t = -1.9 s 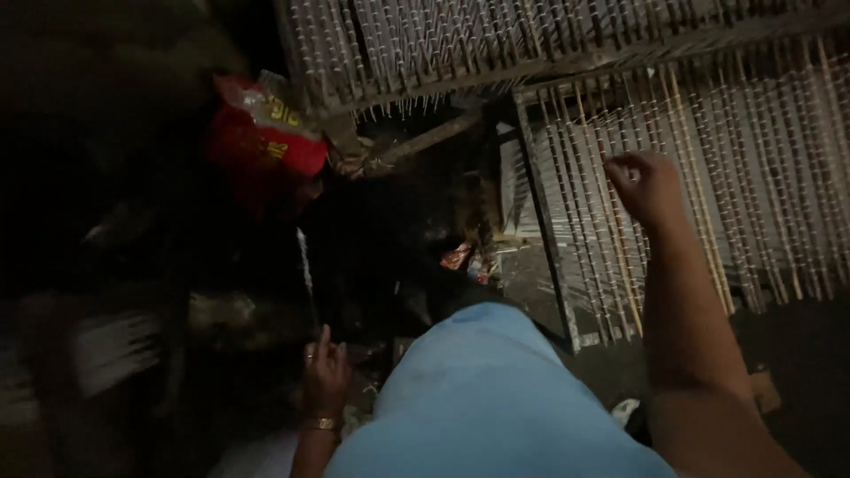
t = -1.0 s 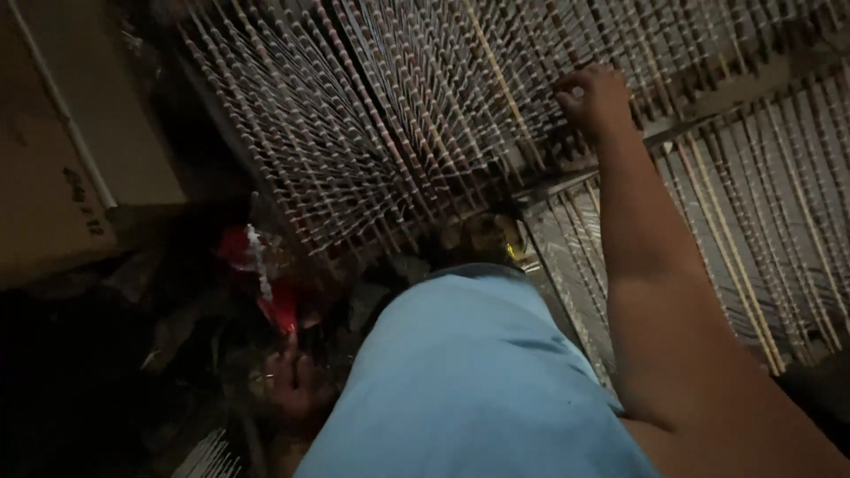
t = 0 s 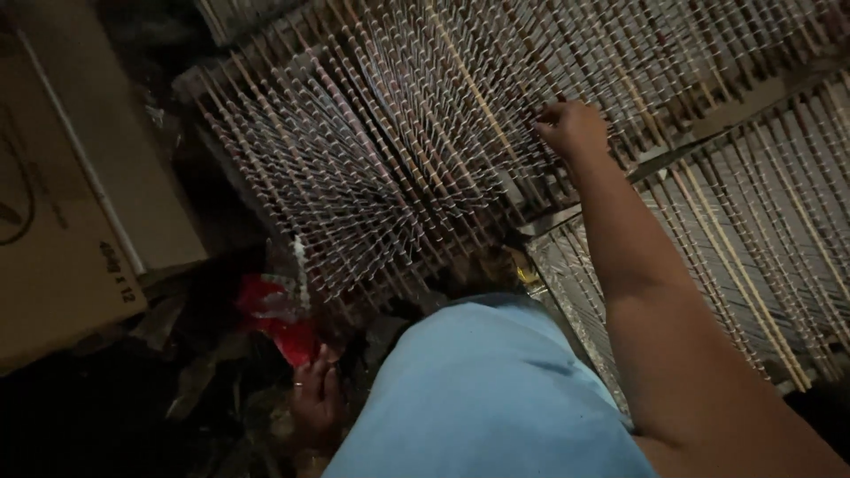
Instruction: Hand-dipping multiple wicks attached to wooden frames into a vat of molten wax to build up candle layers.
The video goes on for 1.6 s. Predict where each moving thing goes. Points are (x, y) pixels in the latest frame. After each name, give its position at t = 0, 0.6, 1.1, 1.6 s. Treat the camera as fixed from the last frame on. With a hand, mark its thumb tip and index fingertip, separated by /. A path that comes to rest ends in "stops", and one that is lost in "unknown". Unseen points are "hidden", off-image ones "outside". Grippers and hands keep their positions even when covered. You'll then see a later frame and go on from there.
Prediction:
thin wax-coated wooden stick: (307, 305) (360, 242) (367, 267) (343, 275)
left hand: (330, 373)/(324, 351) (343, 308)/(345, 290) (343, 334)/(351, 317) (343, 347)/(347, 327)
right hand: (535, 126)/(542, 123) (575, 247)/(577, 240) (565, 204)/(563, 192) (543, 127)/(547, 125)

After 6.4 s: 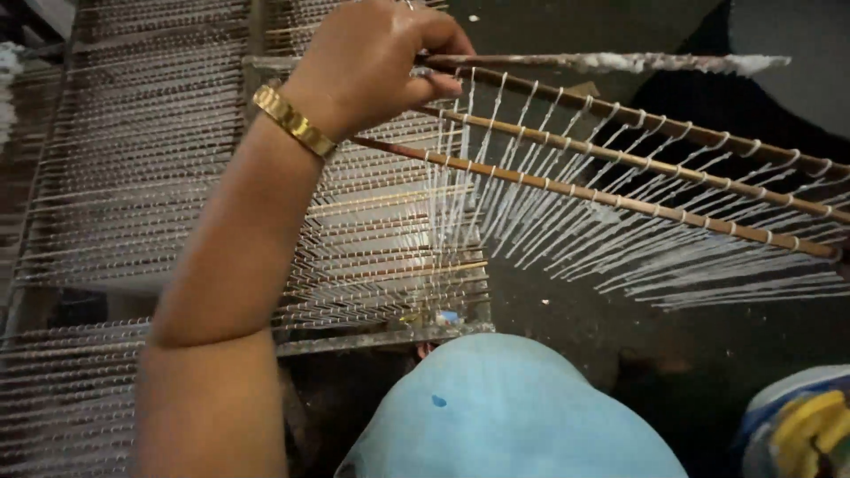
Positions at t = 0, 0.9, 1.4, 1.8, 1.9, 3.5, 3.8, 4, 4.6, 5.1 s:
thin wax-coated wooden stick: (538, 61) (503, 52) (703, 57) (811, 28) (833, 24) hidden hidden hidden (620, 17) (540, 164)
bunch of three wooden rods with hanging wicks: (624, 179) (595, 183) (667, 151) (748, 116) (765, 114) (842, 102) outside outside outside outside
left hand: (463, 89)/(454, 63) (414, 82)/(411, 69) (647, 64)/(634, 58) (763, 36)/(750, 34) (777, 28)/(767, 27) unknown

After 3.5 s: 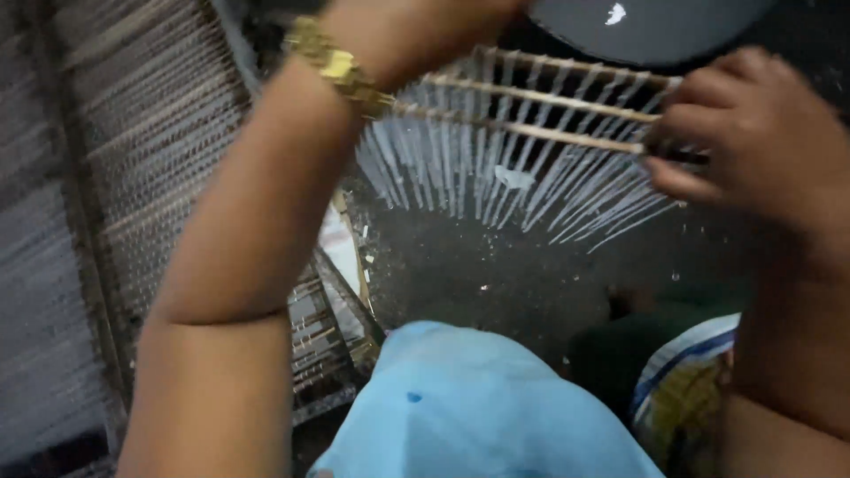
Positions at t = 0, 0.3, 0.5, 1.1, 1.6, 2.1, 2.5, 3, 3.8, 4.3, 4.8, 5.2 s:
thin wax-coated wooden stick: hidden hidden hidden (390, 32) (400, 186) (426, 182) (424, 204) (438, 128) outside outside (507, 6) (503, 74)
bunch of three wooden rods with hanging wicks: (525, 126) (531, 36) outside outside outside outside outside outside outside outside outside outside
right hand: (648, 167)/(663, 134) (687, 86)/(692, 64) (729, 37)/(731, 26) outside outside outside (672, 38)/(675, 33) (680, 21)/(684, 13) outside outside unknown

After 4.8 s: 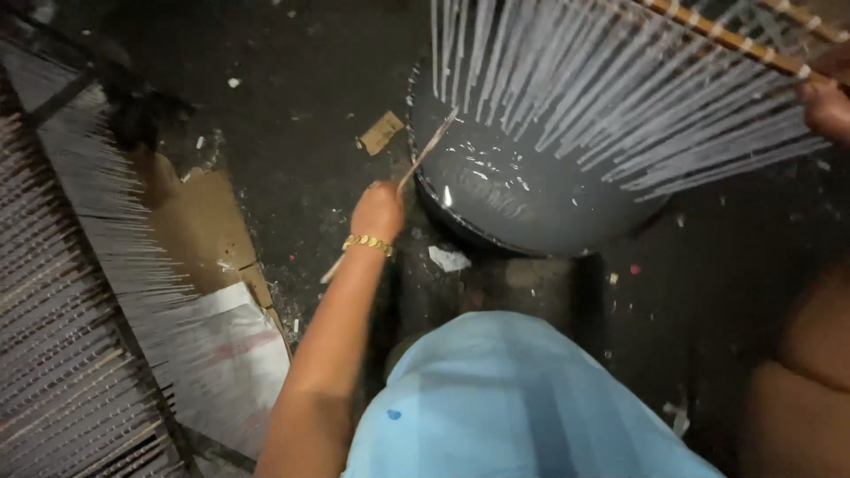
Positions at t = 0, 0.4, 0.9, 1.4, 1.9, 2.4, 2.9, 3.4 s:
thin wax-coated wooden stick: (409, 173) (413, 238) (403, 252) (391, 265) (416, 207) (442, 197) (512, 192) (525, 183)
bunch of three wooden rods with hanging wicks: (607, 74) (570, 110) (514, 129) (509, 145) (594, 92) (587, 96) (602, 80) (636, 75)
left hand: (399, 196)/(398, 208) (389, 261)/(388, 267) (379, 285)/(382, 281) (370, 298)/(377, 291) (391, 252)/(399, 241) (418, 235)/(425, 225) (477, 228)/(483, 209) (489, 219)/(495, 201)

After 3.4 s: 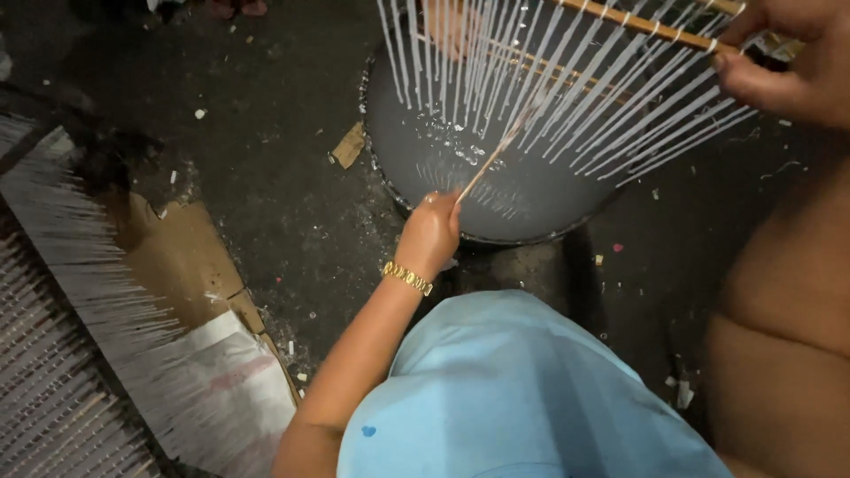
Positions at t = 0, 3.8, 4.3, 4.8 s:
thin wax-coated wooden stick: (485, 167) outside outside outside
bunch of three wooden rods with hanging wicks: (571, 46) outside outside outside
left hand: (455, 208)/(459, 189) outside outside outside
right hand: (715, 59)/(727, 47) outside outside outside

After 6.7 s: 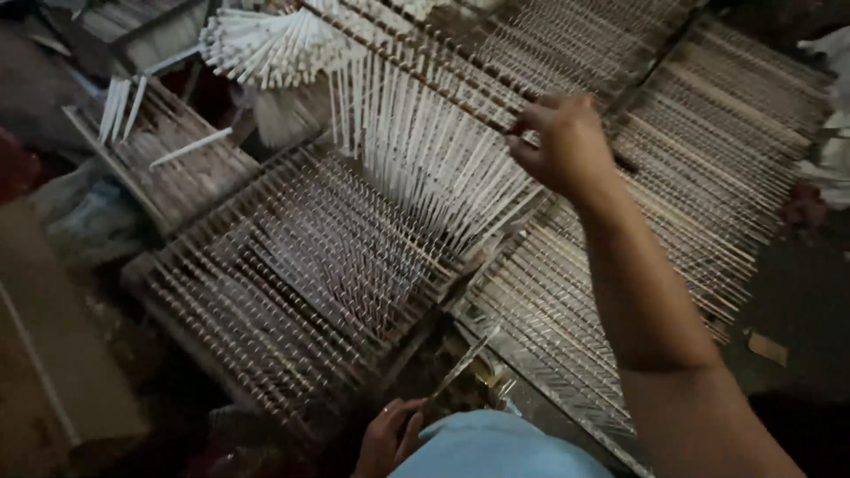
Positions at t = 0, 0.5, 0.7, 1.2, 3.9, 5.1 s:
thin wax-coated wooden stick: (456, 372) (458, 368) (460, 367) (455, 371) (466, 357) (549, 405)
bunch of three wooden rods with hanging wicks: (432, 100) (431, 91) (433, 94) (441, 121) hidden hidden
left hand: (418, 416)/(426, 401) (421, 412)/(427, 398) (420, 413)/(426, 397) (421, 415)/(428, 398) (430, 394)/(438, 385) (538, 410)/(542, 398)
right hand: (510, 140)/(515, 135) (501, 135)/(510, 126) (502, 139)/(511, 127) (497, 119)/(501, 108) (473, 256)/(470, 248) (624, 362)/(601, 388)

